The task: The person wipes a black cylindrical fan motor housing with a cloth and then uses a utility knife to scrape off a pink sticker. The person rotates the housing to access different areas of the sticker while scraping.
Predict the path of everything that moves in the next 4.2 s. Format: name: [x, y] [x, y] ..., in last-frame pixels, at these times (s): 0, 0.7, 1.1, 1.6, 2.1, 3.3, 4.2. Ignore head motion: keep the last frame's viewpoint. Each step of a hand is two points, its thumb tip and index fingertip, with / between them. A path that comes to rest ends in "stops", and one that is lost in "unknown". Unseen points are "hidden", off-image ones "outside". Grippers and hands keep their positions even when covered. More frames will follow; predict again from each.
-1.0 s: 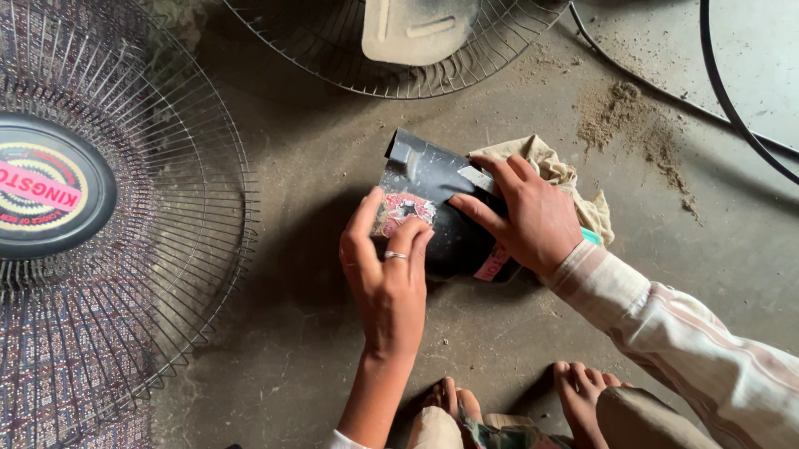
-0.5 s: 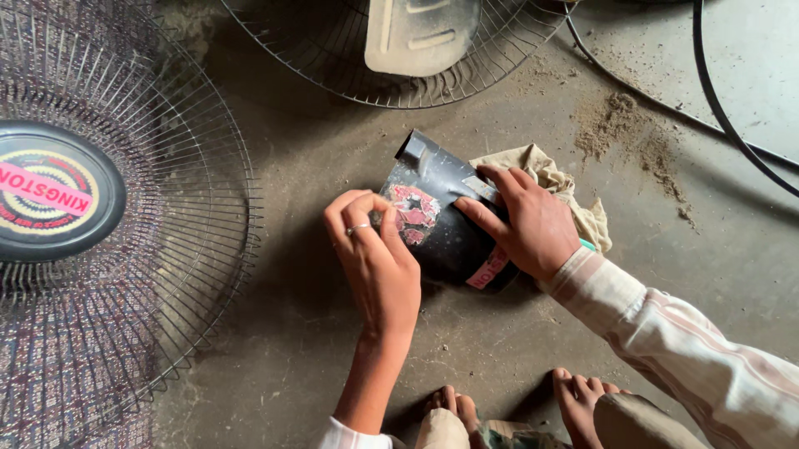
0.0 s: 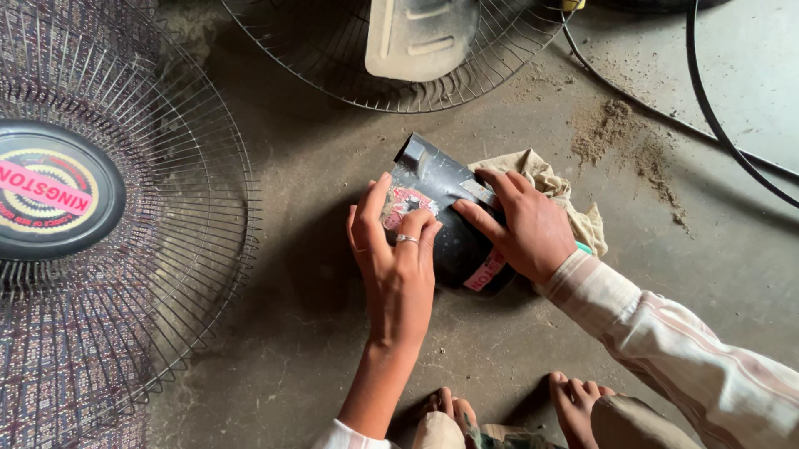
black fan motor housing: [447, 220] [439, 222] [444, 217] [440, 221] [443, 223] [438, 237] [453, 245]
beige cloth: [549, 190] [549, 190] [549, 190] [549, 190] [549, 190] [480, 223] [458, 201]
green utility knife: [527, 218] [520, 233] [529, 224] [529, 225] [526, 227] [481, 243] [472, 227]
left hand: [433, 223]/[426, 211] [421, 234]/[413, 226] [358, 237]/[361, 217] [396, 237]/[353, 186] [375, 214]/[353, 184] [398, 243]/[402, 220] [399, 239]/[401, 221]
right hand: [460, 209]/[480, 172] [453, 227]/[479, 177] [471, 206]/[489, 169] [474, 208]/[494, 172] [469, 212]/[485, 176] [428, 256]/[427, 215] [410, 226]/[424, 201]

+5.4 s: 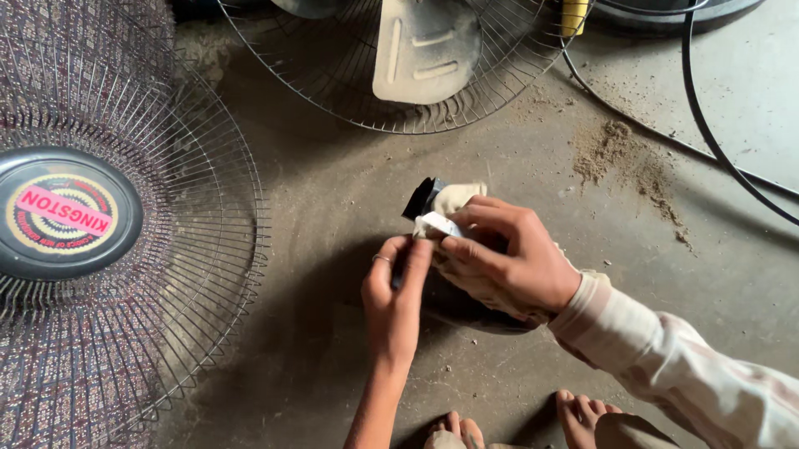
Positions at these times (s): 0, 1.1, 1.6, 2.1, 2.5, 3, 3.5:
beige cloth: [481, 256] [479, 224] [475, 206] [478, 220] [548, 278] [476, 208] [453, 211]
green utility knife: [487, 246] [500, 233] [504, 198] [506, 208] [566, 240] [499, 219] [495, 211]
left hand: [417, 243]/[423, 243] [432, 252]/[432, 218] [439, 252]/[434, 219] [434, 256]/[428, 222] [431, 257]/[428, 226] [431, 252]/[415, 224] [402, 264]/[401, 233]
right hand: [450, 246]/[448, 235] [456, 233]/[458, 197] [456, 188]/[459, 163] [466, 197]/[471, 176] [524, 230]/[538, 216] [456, 224]/[463, 199] [456, 222]/[454, 196]

